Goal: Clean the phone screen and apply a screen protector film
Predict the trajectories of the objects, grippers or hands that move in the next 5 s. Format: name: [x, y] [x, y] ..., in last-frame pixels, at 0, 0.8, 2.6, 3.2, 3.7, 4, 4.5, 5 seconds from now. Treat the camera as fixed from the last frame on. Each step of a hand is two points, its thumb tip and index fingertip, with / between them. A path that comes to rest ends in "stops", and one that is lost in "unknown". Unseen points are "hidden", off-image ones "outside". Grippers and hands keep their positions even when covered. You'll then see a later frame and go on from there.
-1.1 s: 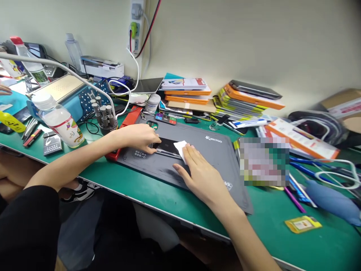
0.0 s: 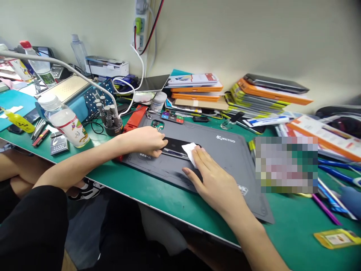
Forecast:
white cleaning wipe: [190, 151] [189, 152] hidden [173, 142] [171, 148] [185, 149] [177, 153] [177, 155]
left hand: [156, 147]/[157, 146] [155, 146]/[156, 146] [157, 150]/[160, 149] [156, 147]/[159, 144] [156, 142]/[168, 135] [158, 130]/[165, 129] stops

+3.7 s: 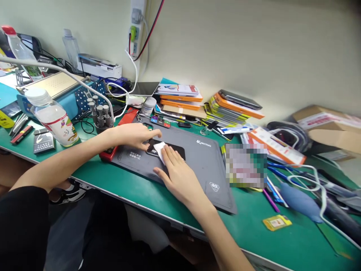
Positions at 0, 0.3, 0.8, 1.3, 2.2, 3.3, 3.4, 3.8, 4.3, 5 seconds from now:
white cleaning wipe: [160, 150] [172, 151] [165, 154] [165, 156] [158, 150] [148, 140] [147, 139] [146, 140] [160, 143] [149, 139]
left hand: [146, 143]/[158, 137] [149, 132]/[155, 131] [147, 130]/[153, 131] [148, 131]/[153, 132] [149, 131]/[154, 132] [147, 126]/[145, 134] stops
right hand: [155, 166]/[160, 146] [167, 167]/[172, 149] [159, 173]/[165, 151] [160, 171]/[163, 154] [152, 166]/[158, 149] [142, 155]/[150, 140] [141, 153]/[149, 139] [138, 155]/[147, 139] [154, 155]/[160, 141] [136, 154]/[149, 138]

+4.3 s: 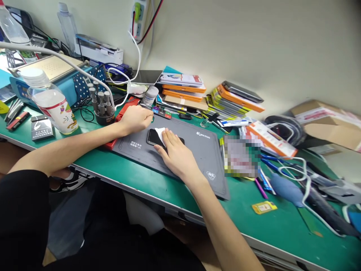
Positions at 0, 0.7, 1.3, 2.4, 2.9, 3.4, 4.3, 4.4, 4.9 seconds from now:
white cleaning wipe: [160, 133] [150, 128] [153, 129] [172, 146] [148, 127] [177, 138] stops
left hand: [148, 117]/[145, 124] [148, 115]/[145, 122] [149, 115]/[145, 122] [150, 116]/[147, 121] [148, 114]/[146, 119] [150, 117]/[147, 121] [159, 132]/[157, 128] [158, 131]/[157, 128] [155, 122]/[157, 127]
right hand: [154, 145]/[160, 131] [136, 143]/[149, 128] [144, 139]/[157, 128] [160, 163]/[170, 143] [134, 143]/[148, 126] [166, 152]/[174, 136] [180, 136]/[173, 136] [181, 135]/[175, 136] [182, 135]/[177, 132]

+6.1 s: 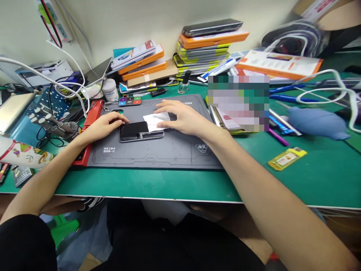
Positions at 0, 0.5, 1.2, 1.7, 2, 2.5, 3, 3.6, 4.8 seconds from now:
white cleaning wipe: [156, 121] [158, 128] [149, 134] [135, 138] [137, 140] [136, 141] [138, 140] [135, 139] [155, 133]
left hand: [124, 122]/[128, 123] [124, 123]/[128, 123] [123, 124]/[128, 126] [101, 102]/[120, 121] [105, 104]/[121, 125] [107, 104]/[122, 126] [110, 106]/[122, 127] [113, 110]/[122, 128] [123, 128]/[126, 129]
right hand: [158, 126]/[153, 114] [159, 134]/[152, 117] [148, 141]/[144, 118] [139, 144]/[135, 147] [141, 144]/[138, 149] [139, 145]/[137, 150] [141, 144]/[142, 147] [139, 149]/[137, 146] [152, 131]/[153, 132]

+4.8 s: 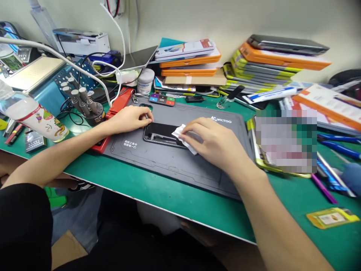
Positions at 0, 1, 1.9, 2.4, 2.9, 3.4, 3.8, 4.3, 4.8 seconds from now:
white cleaning wipe: [184, 138] [170, 134] [151, 126] [151, 123] [150, 130] [158, 129] [169, 133] [186, 130] [191, 131]
left hand: [148, 121]/[151, 123] [147, 125]/[150, 124] [147, 121]/[153, 120] [142, 118]/[153, 117] [139, 118]/[152, 119] [134, 100]/[143, 102] [133, 101]/[144, 98] [155, 133]/[159, 130] [154, 142]/[156, 134]
right hand: [182, 135]/[181, 136] [170, 142]/[164, 144] [150, 141]/[142, 132] [147, 138]/[144, 128] [146, 143]/[141, 141] [153, 136]/[151, 140] [167, 130]/[163, 136] [182, 129]/[178, 131] [182, 131]/[180, 126]

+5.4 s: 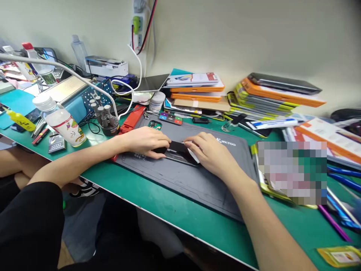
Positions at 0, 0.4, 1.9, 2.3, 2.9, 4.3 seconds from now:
white cleaning wipe: [192, 154] [191, 150] [191, 151] [190, 152] [188, 152] [185, 153]
left hand: [164, 157]/[166, 154] [157, 153]/[165, 155] [158, 152]/[166, 149] [159, 153]/[165, 148] [157, 152]/[165, 150] [162, 156]/[171, 138]
right hand: [185, 145]/[183, 147] [184, 148]/[184, 147] [192, 146]/[182, 139] [191, 148]/[181, 141] [193, 149]/[179, 140] [191, 151]/[176, 134]

